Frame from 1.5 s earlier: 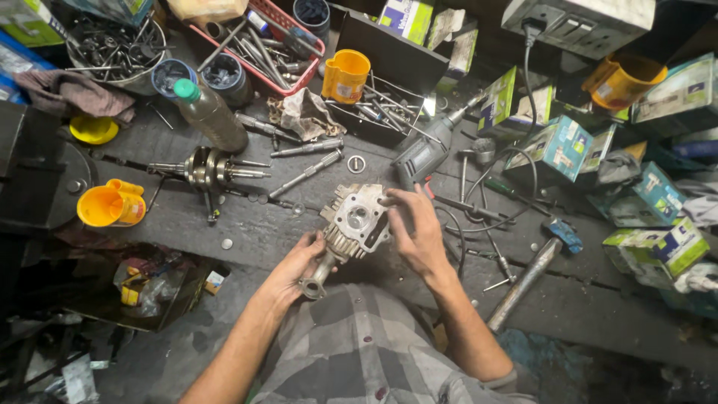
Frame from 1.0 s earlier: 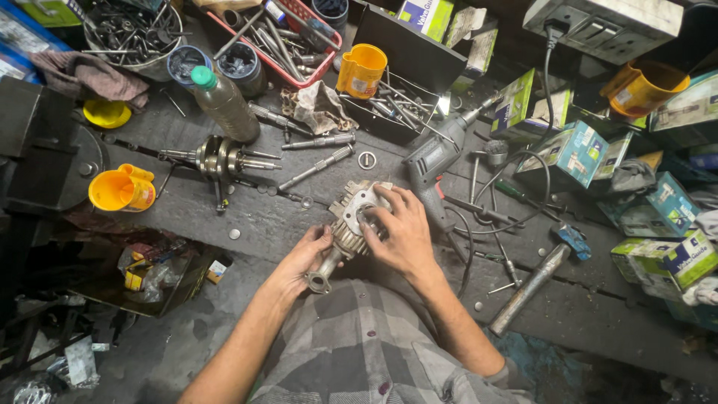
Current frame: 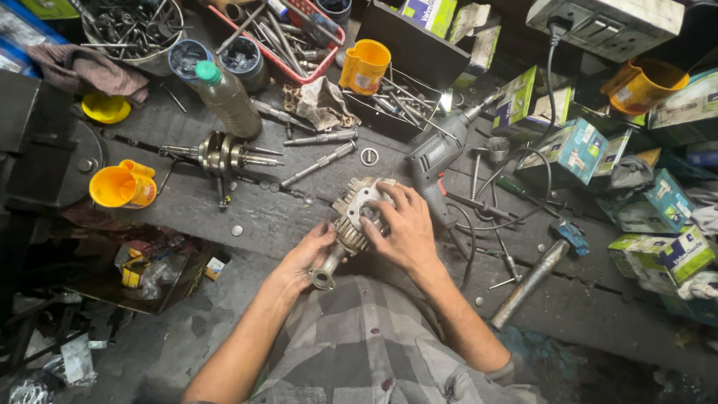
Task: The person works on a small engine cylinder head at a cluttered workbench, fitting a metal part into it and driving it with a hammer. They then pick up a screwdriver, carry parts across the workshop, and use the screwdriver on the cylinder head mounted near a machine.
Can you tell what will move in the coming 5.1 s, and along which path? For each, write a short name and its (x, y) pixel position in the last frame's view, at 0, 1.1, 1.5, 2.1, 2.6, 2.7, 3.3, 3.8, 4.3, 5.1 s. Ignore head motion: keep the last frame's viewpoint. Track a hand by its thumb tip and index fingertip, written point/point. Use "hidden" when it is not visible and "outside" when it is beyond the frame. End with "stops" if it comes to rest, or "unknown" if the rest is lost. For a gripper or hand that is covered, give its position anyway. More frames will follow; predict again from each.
finned aluminium cylinder head: (363, 211) (345, 210) (350, 204) (341, 206) stops
short steel pilot rod: hidden hidden (418, 103) (361, 204) (355, 198) (354, 199) hidden hidden hidden hidden
left hand: (335, 226)/(344, 219) (321, 209)/(298, 184) (334, 174)/(333, 145) (296, 229)/(299, 225) (336, 229)/(322, 219) (338, 228)/(322, 217) (337, 227)/(323, 215) (336, 232)/(322, 220) stops
right hand: (364, 220)/(371, 203) (379, 124)/(381, 105) (403, 104)/(412, 104) (358, 209)/(365, 195) (351, 206)/(358, 192) (351, 205)/(358, 192) (357, 222)/(352, 200) (354, 233)/(345, 208) (353, 229)/(348, 200) (357, 234)/(358, 201)

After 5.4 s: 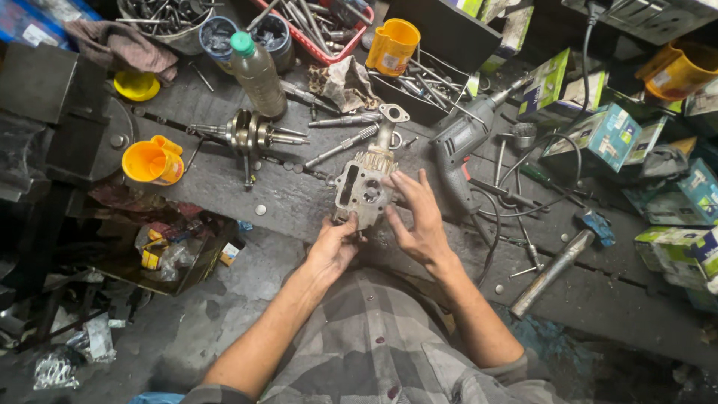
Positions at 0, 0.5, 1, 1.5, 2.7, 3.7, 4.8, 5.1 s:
finned aluminium cylinder head: (363, 190) (364, 189) (363, 190) (365, 192) (371, 188) (373, 203) (317, 281) (307, 303)
left hand: (355, 214)/(345, 207) (356, 216)/(346, 208) (358, 215)/(345, 209) (359, 216)/(346, 210) (361, 212)/(350, 208) (366, 231)/(355, 223) (288, 250)/(291, 247) (275, 282)/(273, 275)
right hand: (384, 210)/(388, 179) (372, 206)/(369, 195) (374, 206)/(370, 196) (375, 203)/(375, 190) (438, 159)/(445, 143) (392, 141)/(406, 112) (368, 296)/(355, 289) (352, 317)/(332, 304)

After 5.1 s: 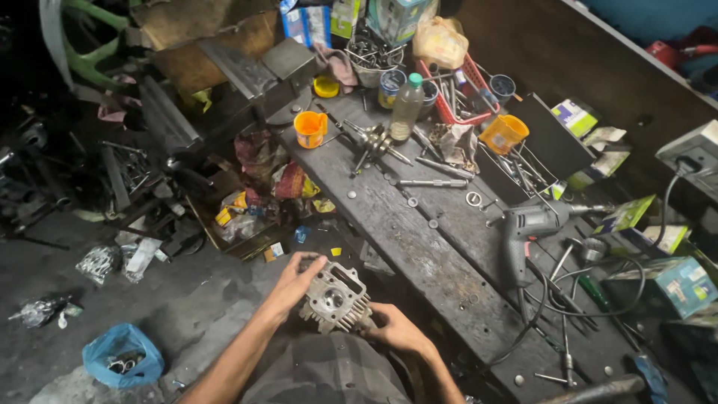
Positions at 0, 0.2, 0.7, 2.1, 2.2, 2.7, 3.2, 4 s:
finned aluminium cylinder head: (335, 297) (331, 292) (308, 218) (259, 138) (261, 137) (267, 135) (260, 130) (249, 118)
steel vise handle bar: hidden hidden hidden (214, 207) (231, 214) (233, 228) (218, 212) (191, 185)
left hand: (324, 260)/(322, 259) (313, 251)/(312, 248) (252, 225)/(248, 220) (245, 253)/(247, 257) (262, 250)/(270, 249) (243, 208)/(264, 219) (236, 188)/(241, 193) (193, 146)/(181, 141)
right hand: (364, 335)/(352, 314) (356, 330)/(348, 306) (324, 264)/(322, 244) (276, 184)/(273, 164) (278, 181)/(277, 164) (282, 177)/(284, 162) (275, 172)/(278, 165) (268, 164)/(264, 148)

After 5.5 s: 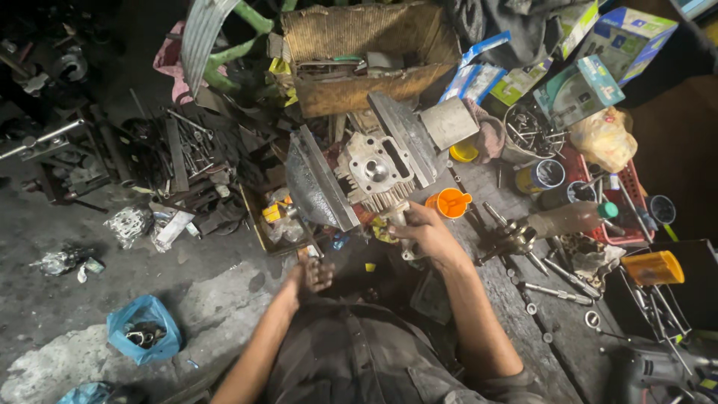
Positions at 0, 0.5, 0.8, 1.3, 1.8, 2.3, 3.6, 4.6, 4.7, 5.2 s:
finned aluminium cylinder head: (377, 169) (379, 172) (379, 179) (379, 180) (380, 181) (380, 179) (379, 188) (382, 189) (382, 187) (363, 205)
steel vise handle bar: (310, 249) (277, 224) (297, 234) (272, 178) (296, 224) (276, 193) (289, 230) (274, 184) (274, 186) (269, 161)
left hand: (302, 240)/(327, 253) (281, 191)/(321, 195) (340, 233)/(328, 229) (244, 124)/(262, 116) (326, 222)/(344, 207) (247, 132)/(291, 130) (279, 171)/(292, 182) (256, 106)/(261, 123) (255, 105)/(263, 120) (256, 174)/(249, 167)
right hand: (392, 231)/(385, 213) (399, 234)/(390, 214) (396, 242)/(392, 222) (393, 243)/(392, 225) (396, 246)/(394, 229) (397, 243)/(396, 228) (390, 253)/(390, 226) (397, 254)/(397, 249) (394, 249)/(394, 240) (441, 247)/(428, 246)

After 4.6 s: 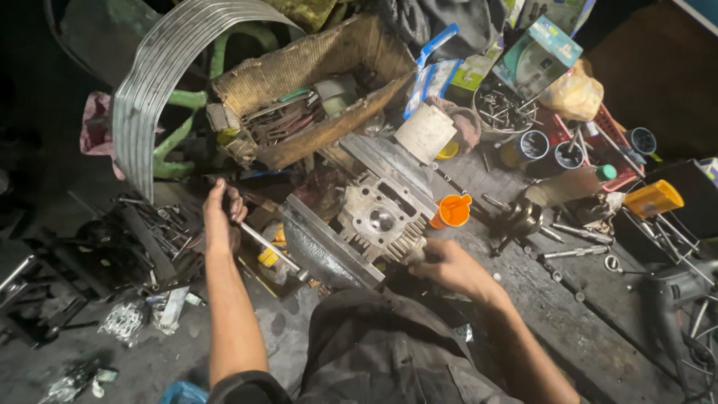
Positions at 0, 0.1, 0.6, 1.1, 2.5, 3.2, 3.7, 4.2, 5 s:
finned aluminium cylinder head: (383, 219) (382, 219) (372, 246) stops
orange plastic measuring cup: (653, 199) (653, 199) (653, 199) (653, 199) (615, 160) (608, 164) stops
steel vise handle bar: (267, 245) (268, 246) (257, 232) hidden hidden hidden hidden hidden hidden
steel tool holder with blue cutter tip: hidden hidden hidden hidden hidden (594, 178) (629, 235) (606, 285) (573, 271)
long thin steel crossbar: hidden hidden hidden hidden (704, 240) (704, 240) (704, 240) (704, 240) (687, 247)
left hand: (219, 175)/(230, 188) (216, 173)/(231, 183) (250, 253)/(239, 246) (404, 381)/(413, 354) (607, 184)/(617, 174) (581, 200)/(587, 199) (622, 219)/(614, 213) (600, 267)/(579, 271) (596, 245)/(599, 226)
right hand: (417, 273)/(413, 265) (413, 270)/(408, 258) (456, 250)/(441, 251) (440, 305)/(435, 295) (623, 360)/(620, 344) (629, 359)/(626, 342) (646, 320)/(641, 304) (654, 328)/(647, 317) (617, 335)/(603, 327)

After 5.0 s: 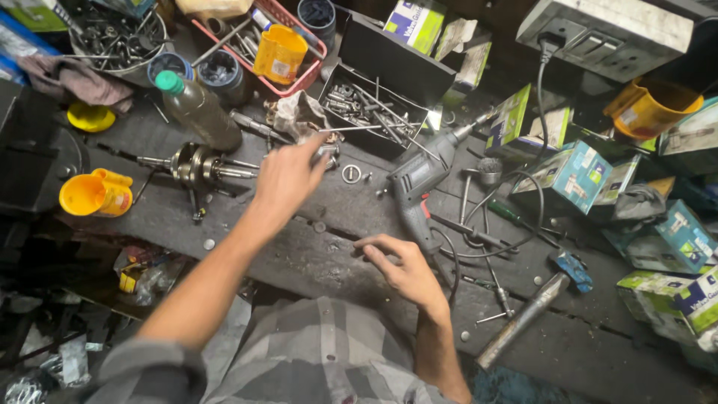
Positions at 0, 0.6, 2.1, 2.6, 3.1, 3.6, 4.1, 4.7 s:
steel tool holder with blue cutter tip: (269, 203) (233, 202) (322, 260) (254, 250) (274, 292) (287, 299) (335, 281) hidden
long thin steel crossbar: (353, 128) hidden (301, 245) (221, 248) (234, 278) (249, 310) (303, 300) hidden
stained beige rag: (298, 116) (298, 116) (298, 116) (293, 110) (401, 201) (320, 335) (344, 296) (369, 317)
left hand: (328, 157)/(326, 132) (260, 204)/(250, 194) (324, 261)/(318, 223) (242, 241)/(254, 242) (275, 310)/(280, 282) (260, 324)/(293, 311) (337, 305)/(349, 280) (361, 310)/(395, 285)
right hand: (366, 251)/(357, 246) (371, 259)/(366, 252) (327, 270)/(329, 241) (267, 131)/(277, 104) (396, 211)/(423, 166) (316, 328)/(300, 288) (339, 285)/(341, 274) (344, 292)/(341, 287)

